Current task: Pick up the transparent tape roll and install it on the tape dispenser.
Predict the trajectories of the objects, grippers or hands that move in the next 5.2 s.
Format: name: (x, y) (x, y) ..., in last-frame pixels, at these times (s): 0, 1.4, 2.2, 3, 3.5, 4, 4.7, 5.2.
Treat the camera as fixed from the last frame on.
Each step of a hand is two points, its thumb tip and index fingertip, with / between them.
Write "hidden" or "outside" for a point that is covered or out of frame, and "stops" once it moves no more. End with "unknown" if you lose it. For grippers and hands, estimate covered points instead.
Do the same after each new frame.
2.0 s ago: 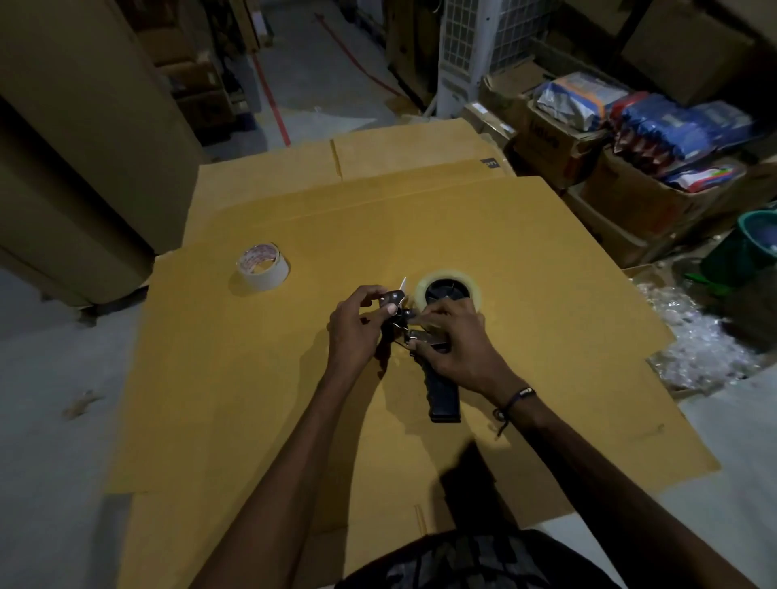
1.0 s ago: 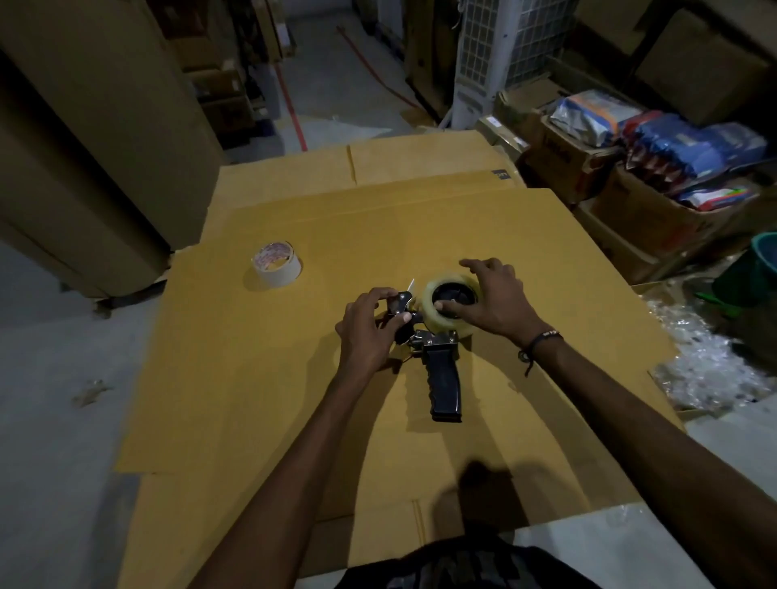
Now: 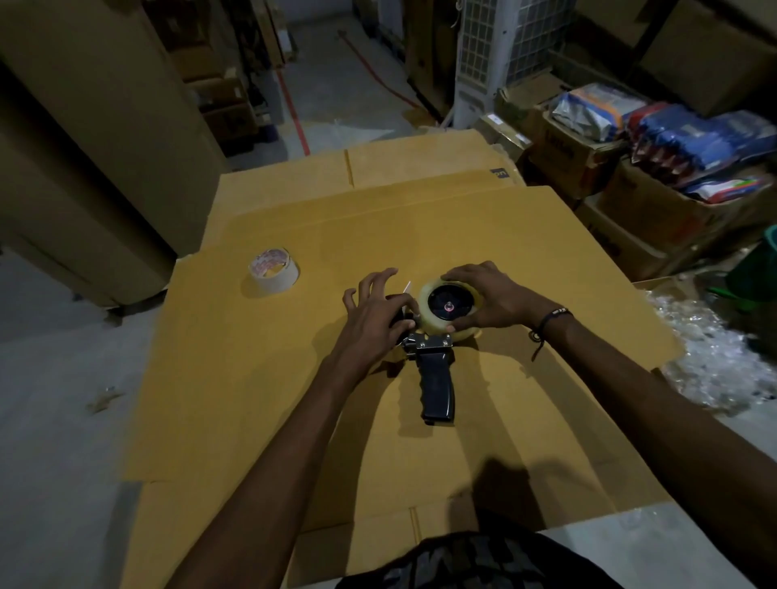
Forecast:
black handheld tape dispenser: (430, 345) (430, 347) (429, 348) (433, 354) (437, 361) (440, 369) stops
transparent tape roll: (449, 305) (447, 305) (448, 308) (442, 308) (436, 313) (430, 321) stops
left hand: (412, 324)/(416, 313) (409, 337)/(408, 334) (389, 346)/(382, 350) (377, 352)/(373, 355) (378, 366)/(374, 363) (380, 374)/(375, 373) (384, 385)/(377, 387) (411, 386)/(386, 335)
right hand: (449, 332)/(446, 278) (448, 333)/(440, 279) (471, 325)/(428, 284) (469, 324)/(418, 298) (451, 318)/(415, 279) (430, 393)/(435, 330) (418, 383)/(450, 330) (454, 368)/(467, 360)

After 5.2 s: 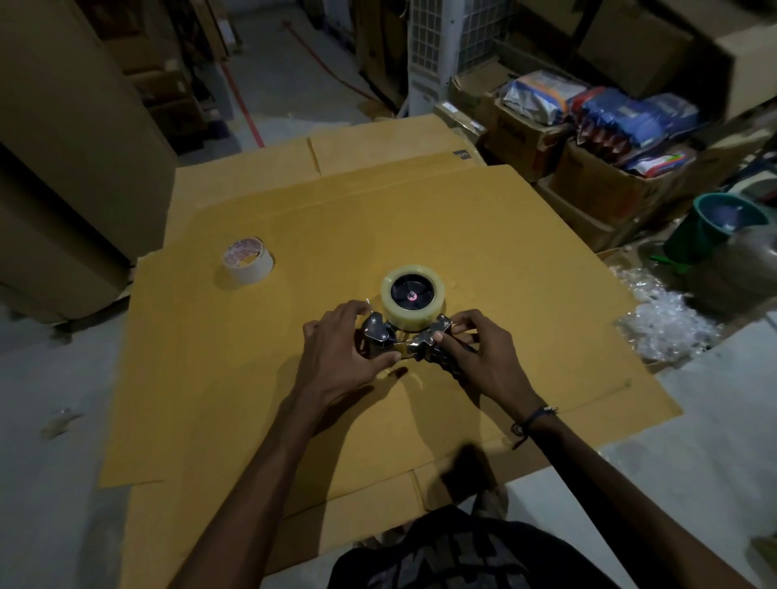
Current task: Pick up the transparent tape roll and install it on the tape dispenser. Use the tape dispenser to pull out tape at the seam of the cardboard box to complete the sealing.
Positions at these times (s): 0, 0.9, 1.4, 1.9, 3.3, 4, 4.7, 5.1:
black handheld tape dispenser: (427, 340) (426, 328) (434, 312) (455, 274) (466, 310) (513, 357) (570, 411) (601, 446)
transparent tape roll: (413, 295) (409, 277) (417, 260) (442, 229) (446, 266) (493, 305) (543, 352) (569, 388)
left hand: (401, 353)/(371, 309) (406, 346)/(372, 312) (409, 337)/(372, 296) (426, 339)/(401, 301) (440, 353)/(409, 311) (455, 369)/(425, 330) (482, 388)/(440, 346) (497, 400)/(453, 359)
right hand: (439, 333)/(450, 326) (422, 332)/(457, 315) (427, 314)/(458, 301) (452, 282)/(476, 270) (458, 326)/(484, 287) (502, 370)/(533, 333) (554, 429)/(586, 393) (587, 469)/(620, 432)

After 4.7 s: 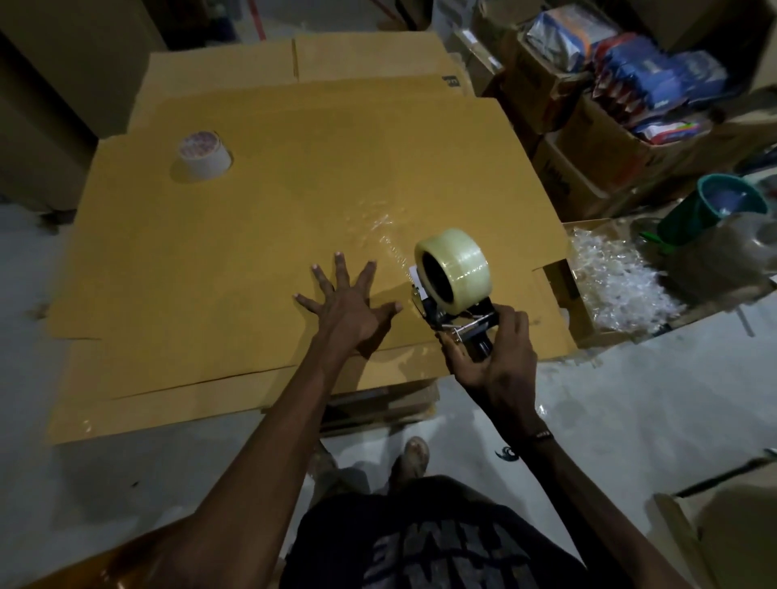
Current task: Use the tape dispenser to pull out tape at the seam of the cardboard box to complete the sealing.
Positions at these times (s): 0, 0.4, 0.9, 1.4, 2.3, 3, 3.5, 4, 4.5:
black handheld tape dispenser: (464, 325) (482, 357) (518, 429) (543, 455) (562, 466) (557, 367) (454, 208) (393, 141) (373, 129)
transparent tape roll: (452, 270) (467, 304) (504, 373) (531, 393) (565, 408) (547, 301) (422, 173) (366, 139) (348, 138)
left hand: (401, 302)/(372, 261) (411, 314)/(383, 274) (412, 318)/(386, 277) (415, 319)/(386, 277) (414, 315)/(387, 276) (401, 305)/(378, 270) (332, 262)/(307, 235) (285, 203)/(270, 180) (292, 182)/(280, 162)
right hand: (445, 338)/(483, 313) (463, 373)/(502, 348) (499, 447)/(539, 415) (522, 476)/(563, 444) (548, 486)/(585, 474) (547, 382)/(585, 346) (439, 234)/(473, 189) (389, 188)/(403, 140) (375, 176)/(382, 140)

